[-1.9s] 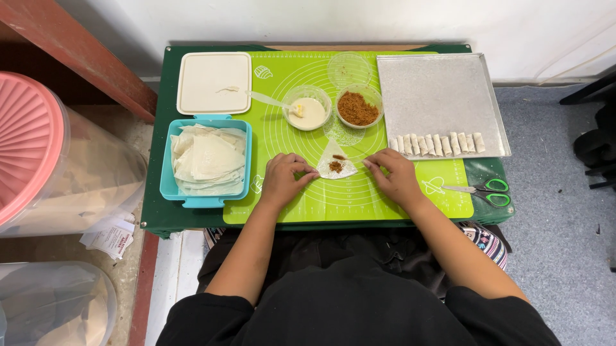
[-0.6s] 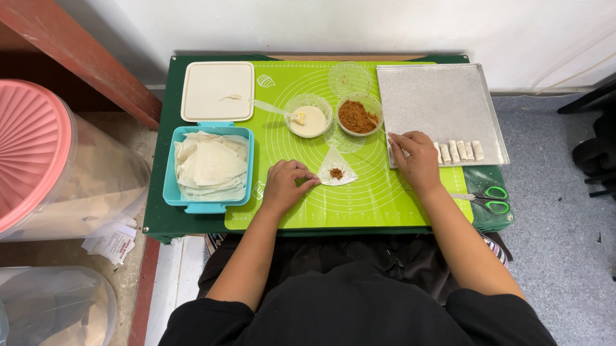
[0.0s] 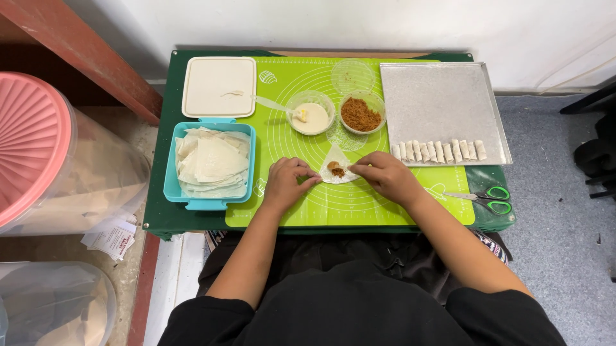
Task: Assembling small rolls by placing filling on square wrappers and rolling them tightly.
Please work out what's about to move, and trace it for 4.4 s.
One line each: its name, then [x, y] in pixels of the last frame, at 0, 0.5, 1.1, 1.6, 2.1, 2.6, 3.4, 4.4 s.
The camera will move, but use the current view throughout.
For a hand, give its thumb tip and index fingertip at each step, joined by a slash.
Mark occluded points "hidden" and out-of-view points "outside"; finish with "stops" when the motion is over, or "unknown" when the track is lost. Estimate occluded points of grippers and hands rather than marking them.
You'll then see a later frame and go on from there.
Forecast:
small clear plastic spoon: [345, 167] [348, 168] [348, 164] [345, 166] [353, 158] [347, 164] [346, 159] [343, 172]
right hand: [360, 168]/[353, 169] [363, 166]/[356, 167] [354, 155]/[355, 156] [348, 156]/[349, 158] [360, 149]/[362, 150] [350, 156]/[357, 160] [353, 157]/[353, 159] [353, 169]/[352, 175]

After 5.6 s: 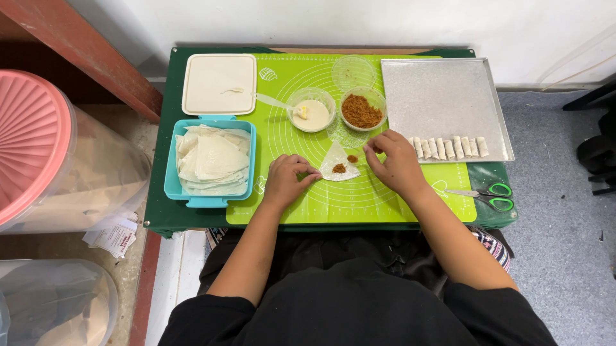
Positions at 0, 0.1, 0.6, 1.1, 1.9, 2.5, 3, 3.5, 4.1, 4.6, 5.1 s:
small clear plastic spoon: [359, 155] [358, 156] [354, 158] [351, 159] [370, 118] stops
pastry brush with clear handle: [281, 104] [281, 104] [281, 104] [281, 104] [281, 104] [281, 104] [302, 93] [352, 110] [354, 120] stops
left hand: [318, 177]/[317, 174] [318, 177]/[317, 174] [318, 177]/[317, 174] [319, 177]/[317, 174] [322, 160]/[320, 154] [281, 123]/[267, 102] [289, 118]/[272, 102] [292, 119]/[288, 102] [292, 120]/[285, 103] stops
right hand: [365, 148]/[366, 150] [362, 151]/[364, 153] [358, 152]/[359, 155] [357, 156]/[357, 158] [366, 159]/[369, 151] [295, 102]/[288, 84] [298, 94]/[295, 88] [359, 106]/[362, 104] [365, 114]/[371, 98] stops

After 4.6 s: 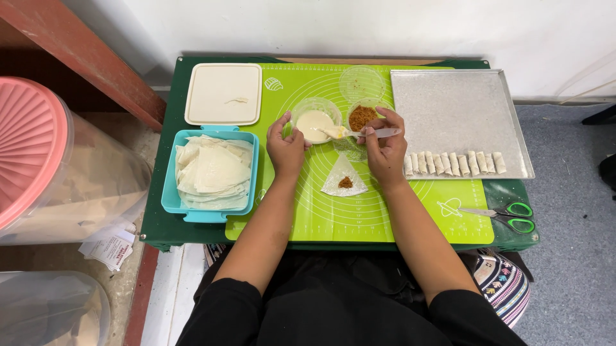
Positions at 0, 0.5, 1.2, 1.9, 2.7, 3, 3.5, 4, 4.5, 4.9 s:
pastry brush with clear handle: [360, 133] [360, 132] [358, 129] [366, 126] [364, 113] [375, 106] [388, 143] [380, 156] stops
left hand: [296, 133]/[289, 115] [293, 132]/[286, 114] [291, 133]/[285, 115] [289, 132]/[283, 115] [294, 128]/[289, 116] [305, 130]/[290, 121] [311, 135]/[300, 122] [329, 186]/[320, 164] stops
right hand: [371, 129]/[380, 111] [375, 128]/[382, 111] [365, 129]/[366, 127] [386, 123]/[385, 119] [389, 112]/[385, 113] [404, 111]/[400, 110] [417, 141]/[413, 140] [403, 151]/[399, 151] stops

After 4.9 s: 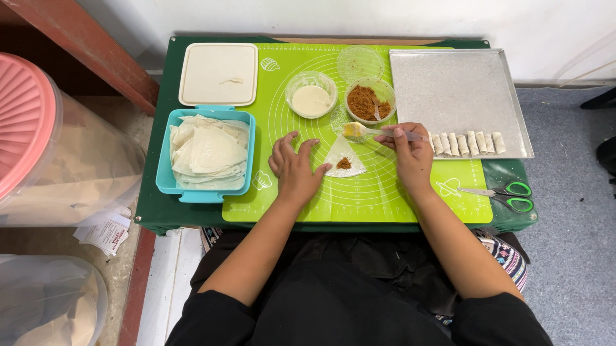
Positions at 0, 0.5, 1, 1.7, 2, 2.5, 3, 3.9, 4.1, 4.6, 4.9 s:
pastry brush with clear handle: [378, 133] [375, 138] [378, 136] [372, 140] [380, 137] [381, 138] [376, 140] [380, 138] [374, 143] [389, 102] [340, 102]
right hand: [401, 129]/[397, 130] [393, 134]/[388, 134] [399, 134]/[393, 134] [392, 136]/[385, 137] [401, 136]/[394, 136] [402, 136]/[395, 138] [396, 139]/[388, 140] [402, 137]/[396, 138] [395, 139]/[389, 141] [421, 100]/[417, 102] [348, 103]/[344, 101]

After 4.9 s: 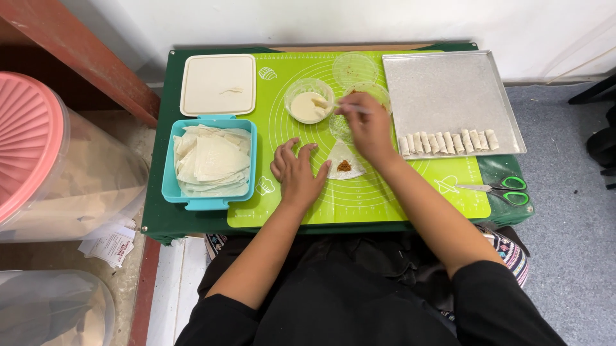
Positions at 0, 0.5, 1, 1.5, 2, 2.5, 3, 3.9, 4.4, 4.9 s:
pastry brush with clear handle: [340, 106] [317, 118] [317, 118] [301, 113] stops
left hand: [327, 165]/[314, 148] [320, 161]/[311, 150] [328, 166]/[313, 154] [285, 126]/[288, 119] [329, 178]/[320, 167] [325, 177]/[316, 176] [324, 173]/[318, 171] [327, 175]/[321, 173] [333, 170]/[328, 170] [340, 169]/[336, 169]
right hand: [347, 106]/[343, 104] [358, 146]/[352, 133] [369, 170]/[375, 170] [369, 168]/[375, 169] [370, 171]/[375, 170] [364, 173]/[370, 172] [360, 172]/[364, 169] [349, 176]/[350, 172] stops

